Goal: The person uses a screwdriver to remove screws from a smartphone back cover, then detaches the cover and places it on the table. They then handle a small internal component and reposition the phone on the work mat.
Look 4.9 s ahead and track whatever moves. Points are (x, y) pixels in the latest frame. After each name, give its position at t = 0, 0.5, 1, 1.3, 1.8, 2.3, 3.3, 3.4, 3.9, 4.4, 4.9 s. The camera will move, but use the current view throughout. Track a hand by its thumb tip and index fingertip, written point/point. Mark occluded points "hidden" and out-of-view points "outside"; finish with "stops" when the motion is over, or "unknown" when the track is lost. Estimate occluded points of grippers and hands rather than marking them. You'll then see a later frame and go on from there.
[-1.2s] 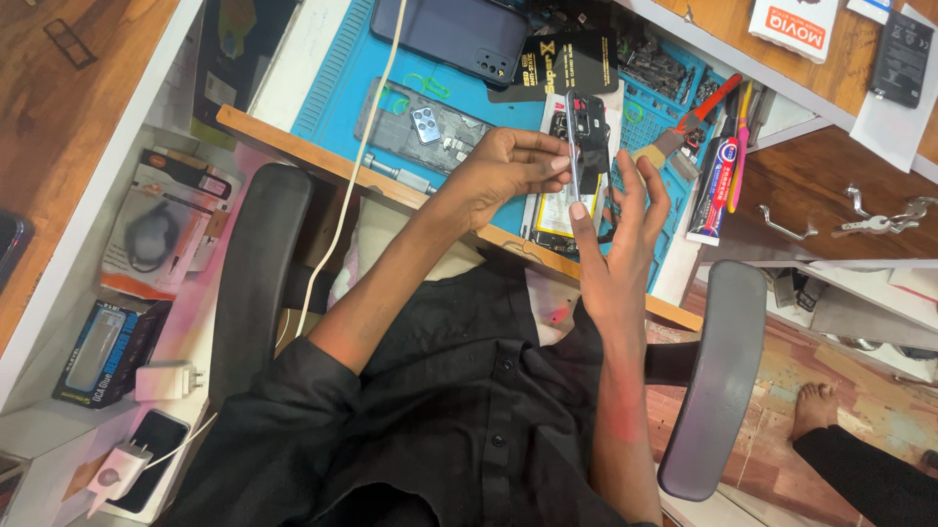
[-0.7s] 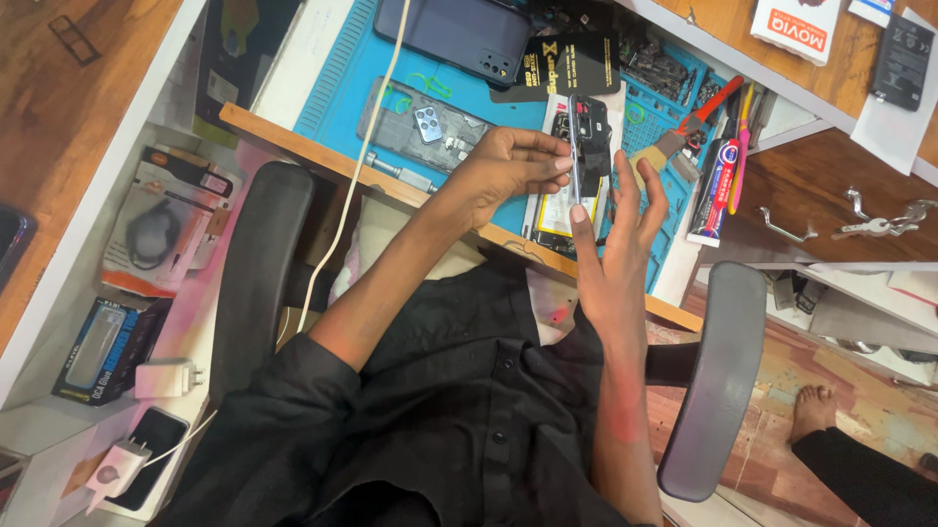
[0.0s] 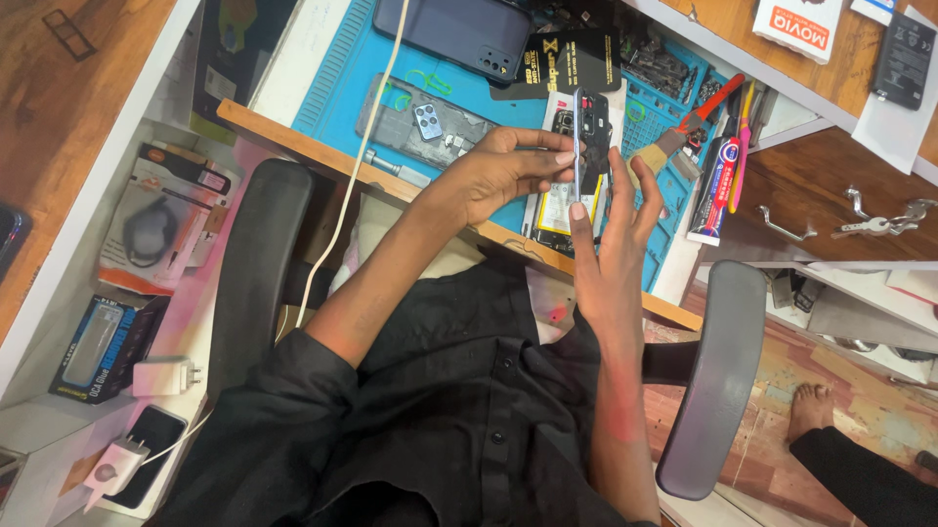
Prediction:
opened smartphone with exposed battery: (588, 157) (586, 157) (580, 157) (578, 155) (575, 170) (572, 172) (573, 176) (573, 175) (579, 178) stops
left hand: (565, 158)/(573, 150) (566, 159)/(572, 149) (567, 140)/(567, 135) (567, 135)/(565, 125) (570, 135)/(562, 127) (561, 136)/(550, 126) (557, 177)/(548, 131) (557, 174)/(552, 130) (561, 173)/(557, 136) (558, 183)/(552, 142) (558, 182)/(553, 146)
right hand: (580, 201)/(616, 150) (580, 200)/(615, 150) (569, 199)/(606, 151) (562, 201)/(610, 154) (597, 203)/(634, 159) (597, 203)/(633, 158) (601, 201)/(629, 163) (602, 202)/(627, 163) (604, 207)/(628, 166) (605, 201)/(636, 161) (599, 198)/(632, 161)

